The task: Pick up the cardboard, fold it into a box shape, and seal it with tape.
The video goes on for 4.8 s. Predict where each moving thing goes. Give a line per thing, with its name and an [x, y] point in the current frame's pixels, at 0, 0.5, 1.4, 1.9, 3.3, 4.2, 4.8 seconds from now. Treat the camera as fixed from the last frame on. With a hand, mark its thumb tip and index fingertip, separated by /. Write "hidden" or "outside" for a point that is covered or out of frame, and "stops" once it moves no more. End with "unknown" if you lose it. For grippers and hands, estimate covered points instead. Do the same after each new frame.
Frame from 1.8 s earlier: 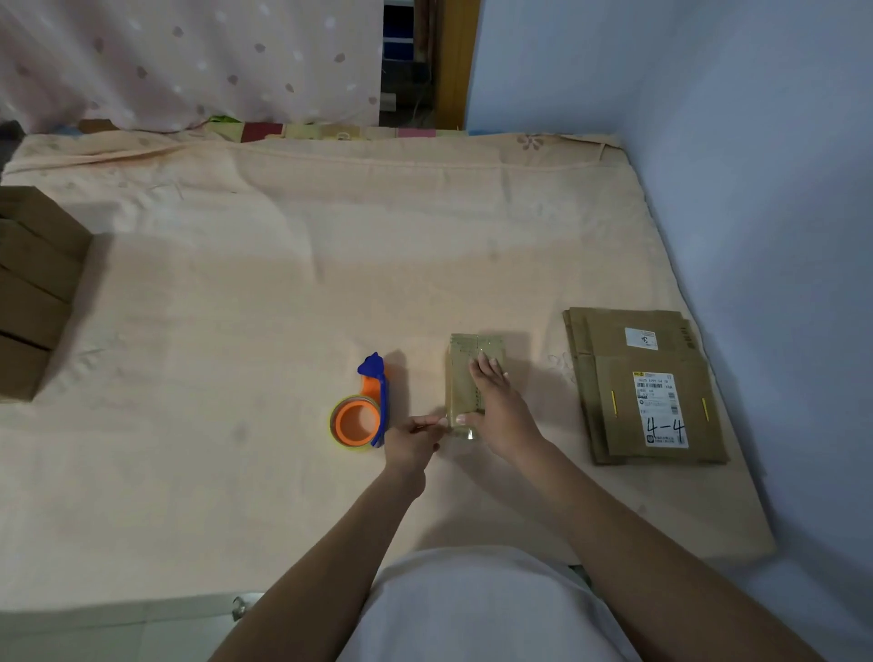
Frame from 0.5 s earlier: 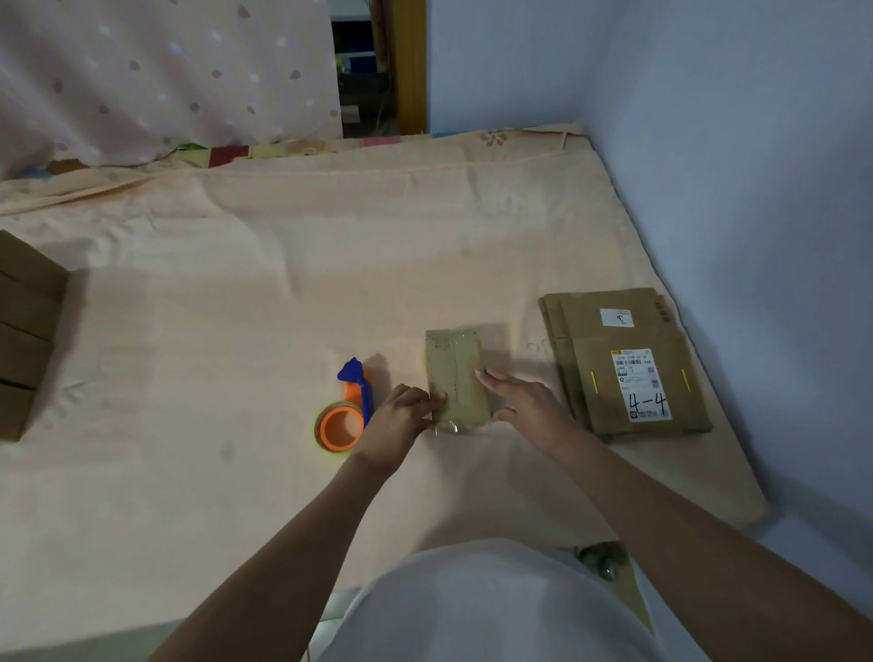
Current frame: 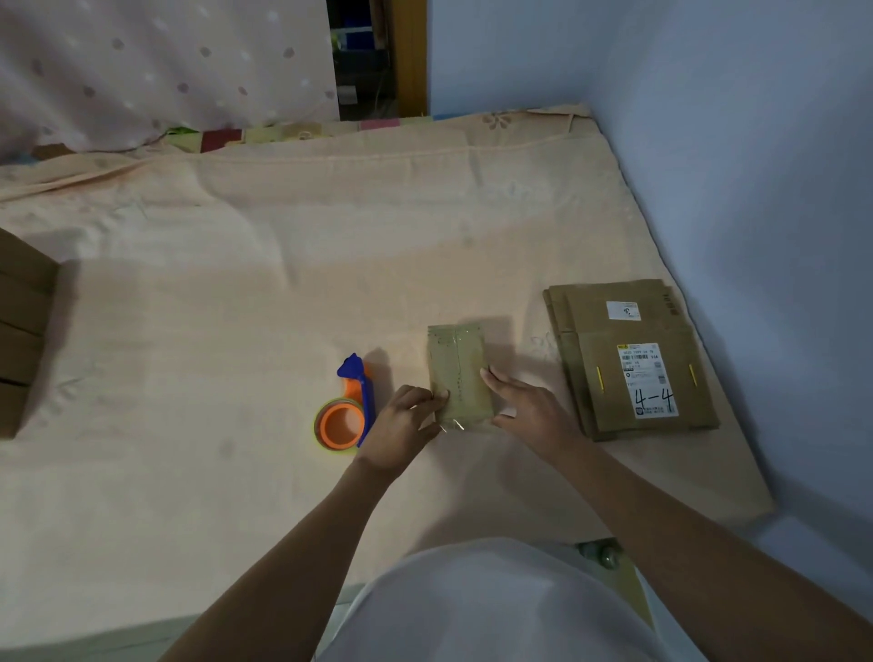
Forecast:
small plain cardboard box: [460, 374] [458, 375] [457, 374] [456, 374] [458, 373] [464, 352] [460, 374]
left hand: [436, 431]/[440, 394] [431, 413]/[444, 389] [430, 440]/[439, 402] [455, 433]/[448, 400] [444, 411]/[441, 408] [418, 347]/[431, 352] [458, 406]/[436, 377]
right hand: [495, 421]/[487, 367] [501, 406]/[485, 368] [486, 414]/[488, 363] [471, 417]/[483, 362] [486, 409]/[483, 367] [514, 343]/[494, 352] [455, 384]/[479, 374]

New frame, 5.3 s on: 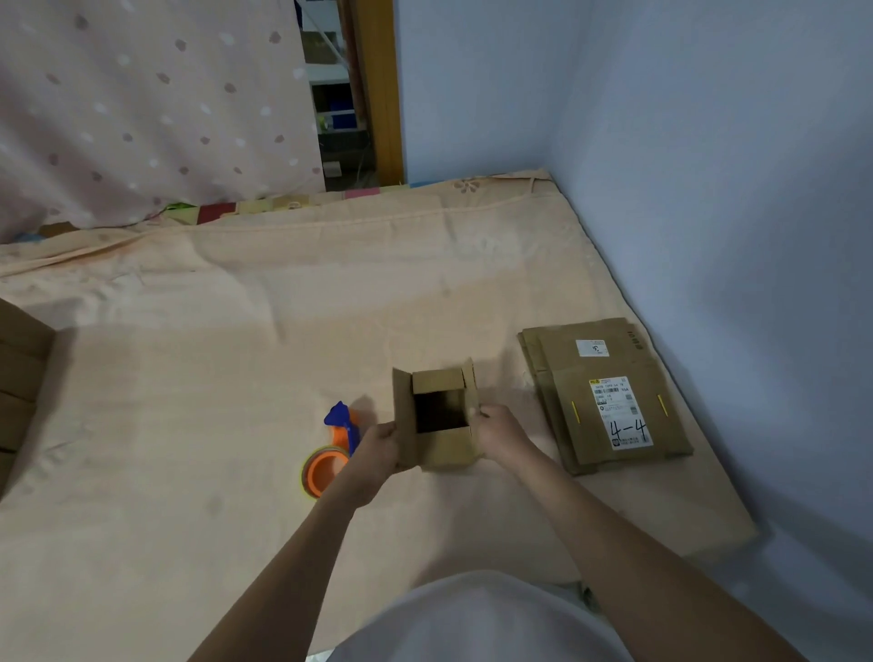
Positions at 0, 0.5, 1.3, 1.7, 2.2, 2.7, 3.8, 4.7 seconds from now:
small plain cardboard box: [438, 416] [446, 429] [457, 427] [457, 427] [461, 412] [466, 472] outside outside
left hand: [405, 432]/[418, 435] [412, 407]/[388, 404] [398, 427]/[410, 432] [407, 413]/[412, 415] [404, 388]/[410, 404] [376, 433]/[393, 455] outside outside
right hand: [472, 408]/[466, 426] [464, 394]/[487, 417] [501, 418]/[503, 416] [502, 407]/[490, 411] [500, 374]/[497, 376] [488, 392]/[478, 407] outside outside

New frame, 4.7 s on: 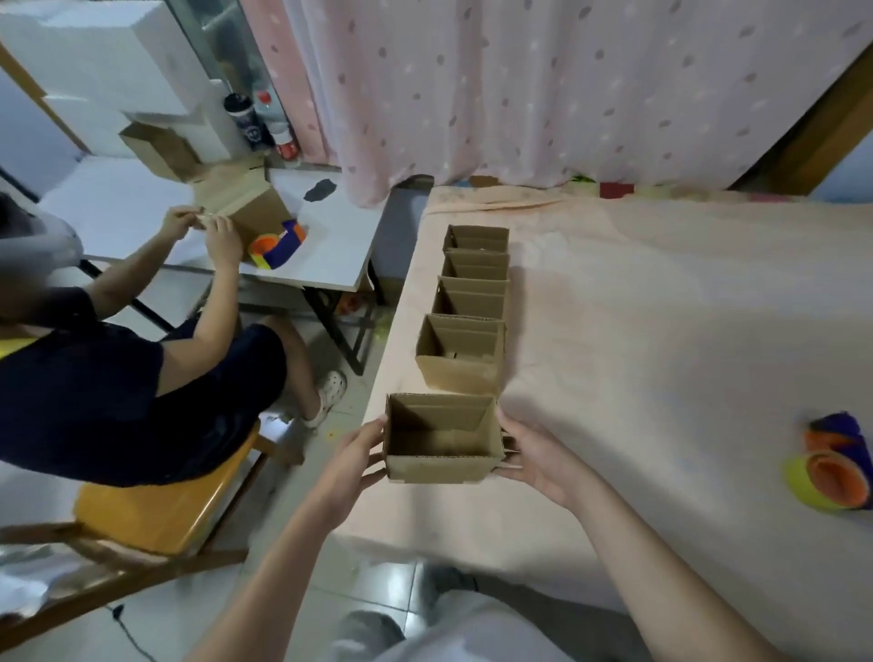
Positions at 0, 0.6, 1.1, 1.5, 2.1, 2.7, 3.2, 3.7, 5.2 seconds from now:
small plain cardboard box: [442, 437] [457, 411] [466, 406] [462, 403] stops
left hand: [386, 417]/[400, 422] [392, 385]/[406, 380] [404, 376]/[416, 374] [404, 374]/[410, 373] [504, 327]/[501, 311] [755, 419]/[746, 389] outside outside outside
right hand: [492, 408]/[473, 423] [484, 388]/[471, 397] [489, 372]/[485, 387] [491, 374]/[492, 391] [539, 342]/[558, 333] [812, 444]/[847, 454] outside outside outside

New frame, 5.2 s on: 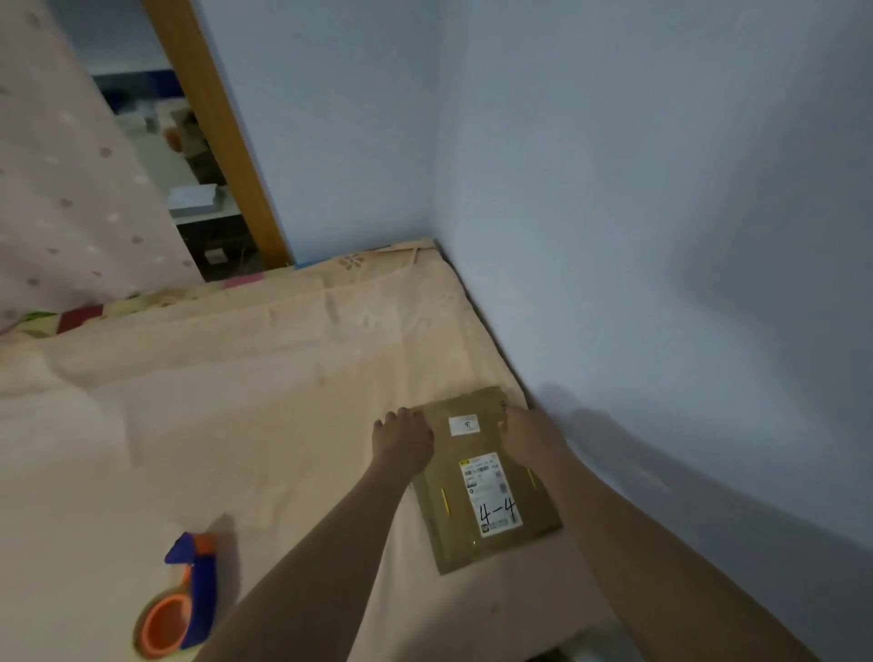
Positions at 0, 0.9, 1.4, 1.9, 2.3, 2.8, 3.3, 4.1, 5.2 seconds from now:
cardboard box with 4-4 shipping label: [480, 474] [480, 472] [454, 461] [341, 512] [297, 551] [285, 563] [296, 578] [289, 583] [294, 589]
left hand: [427, 425]/[417, 419] [435, 465]/[441, 464] [400, 475]/[394, 471] [265, 488]/[255, 443] [201, 573]/[199, 576] [192, 540]/[210, 524] [207, 582]/[227, 555] [188, 560]/[230, 559] [225, 591]/[218, 567]
right hand: [502, 419]/[507, 426] [526, 448]/[518, 449] [488, 424]/[485, 422] [348, 488]/[342, 477] [368, 526]/[371, 501] [318, 555]/[337, 514] [342, 551]/[347, 536] [341, 527]/[333, 515] [328, 561]/[344, 525]

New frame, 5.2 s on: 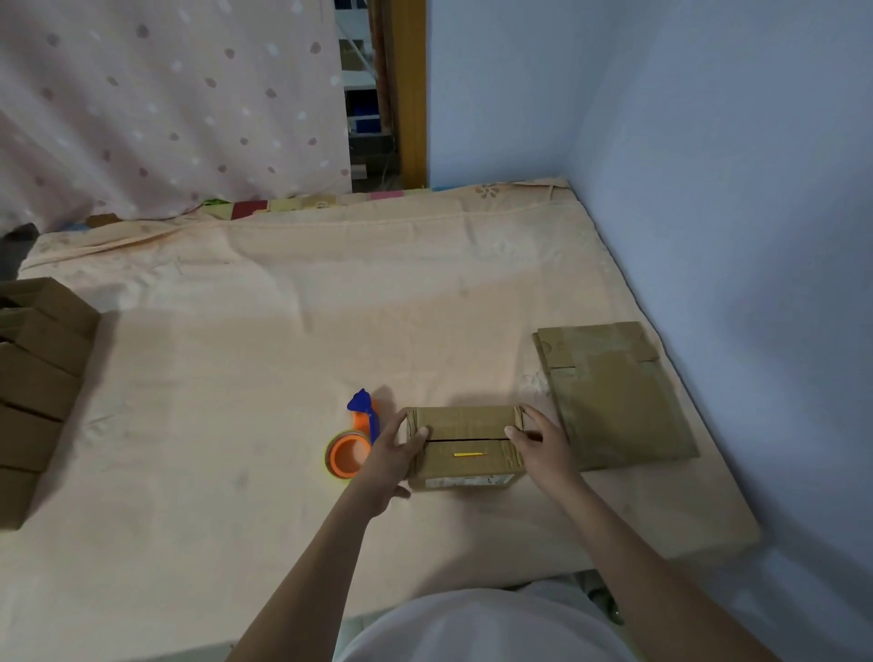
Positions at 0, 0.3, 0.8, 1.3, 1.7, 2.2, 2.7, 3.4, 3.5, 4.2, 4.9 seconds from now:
cardboard box with 4-4 shipping label: [465, 445] [468, 440] [472, 392] [463, 419] [459, 453] [460, 453] [460, 456] stops
left hand: [429, 424]/[417, 408] [429, 420]/[424, 397] [430, 411]/[426, 381] [436, 470]/[429, 401] [420, 499]/[410, 435] [405, 445]/[402, 448] [409, 449]/[403, 455] [413, 443]/[400, 452] [410, 443]/[400, 451] [422, 448]/[401, 452] [372, 467]/[367, 456]
right hand: [508, 423]/[516, 400] [530, 389]/[521, 425] [513, 402]/[503, 394] [497, 467]/[506, 412] [501, 476]/[493, 442] [514, 438]/[511, 440] [500, 449]/[512, 443] [500, 433]/[495, 425] [482, 444]/[487, 427] [452, 455]/[456, 415] [430, 464]/[449, 416]

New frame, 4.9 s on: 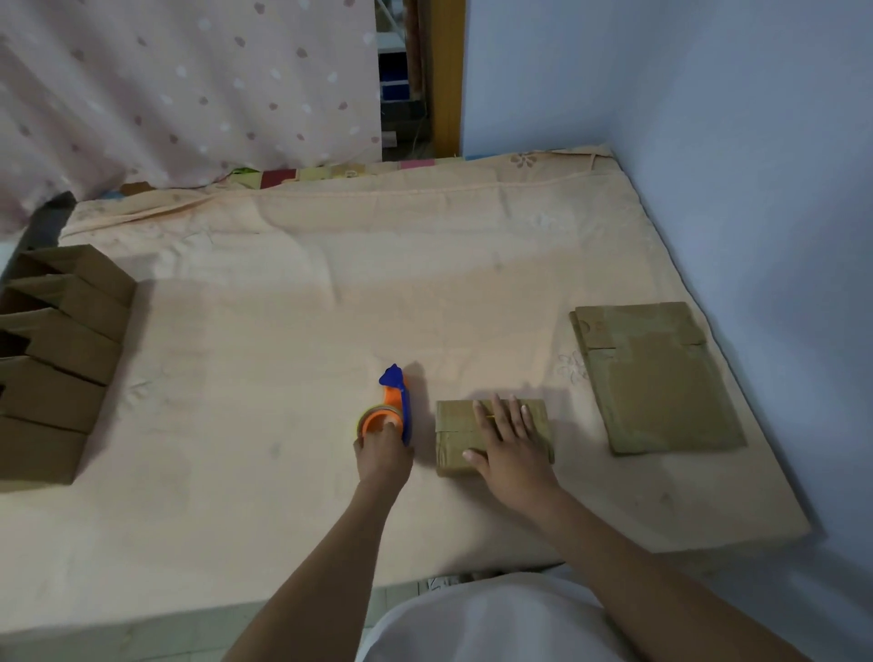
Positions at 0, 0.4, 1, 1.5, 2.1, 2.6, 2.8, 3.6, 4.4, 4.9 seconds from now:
blue and orange tape dispenser: [387, 408] [392, 409] [381, 380] [459, 405] [465, 416] [474, 418] [478, 421] [474, 422] [475, 422] [459, 420]
left hand: [404, 442]/[399, 431] [382, 442]/[384, 398] [377, 412]/[373, 381] [431, 442]/[436, 404] [421, 445]/[437, 412] [432, 452]/[463, 416] [434, 451]/[465, 417] [437, 442]/[467, 410] [446, 438]/[472, 410] [427, 439]/[459, 409]
right hand: [464, 443]/[484, 394] [467, 446]/[482, 395] [467, 441]/[483, 395] [523, 420]/[497, 399] [513, 410]/[501, 413] [526, 419]/[527, 420] [531, 421]/[531, 426] [555, 419]/[564, 439] [539, 416]/[547, 437] [527, 421]/[539, 437]

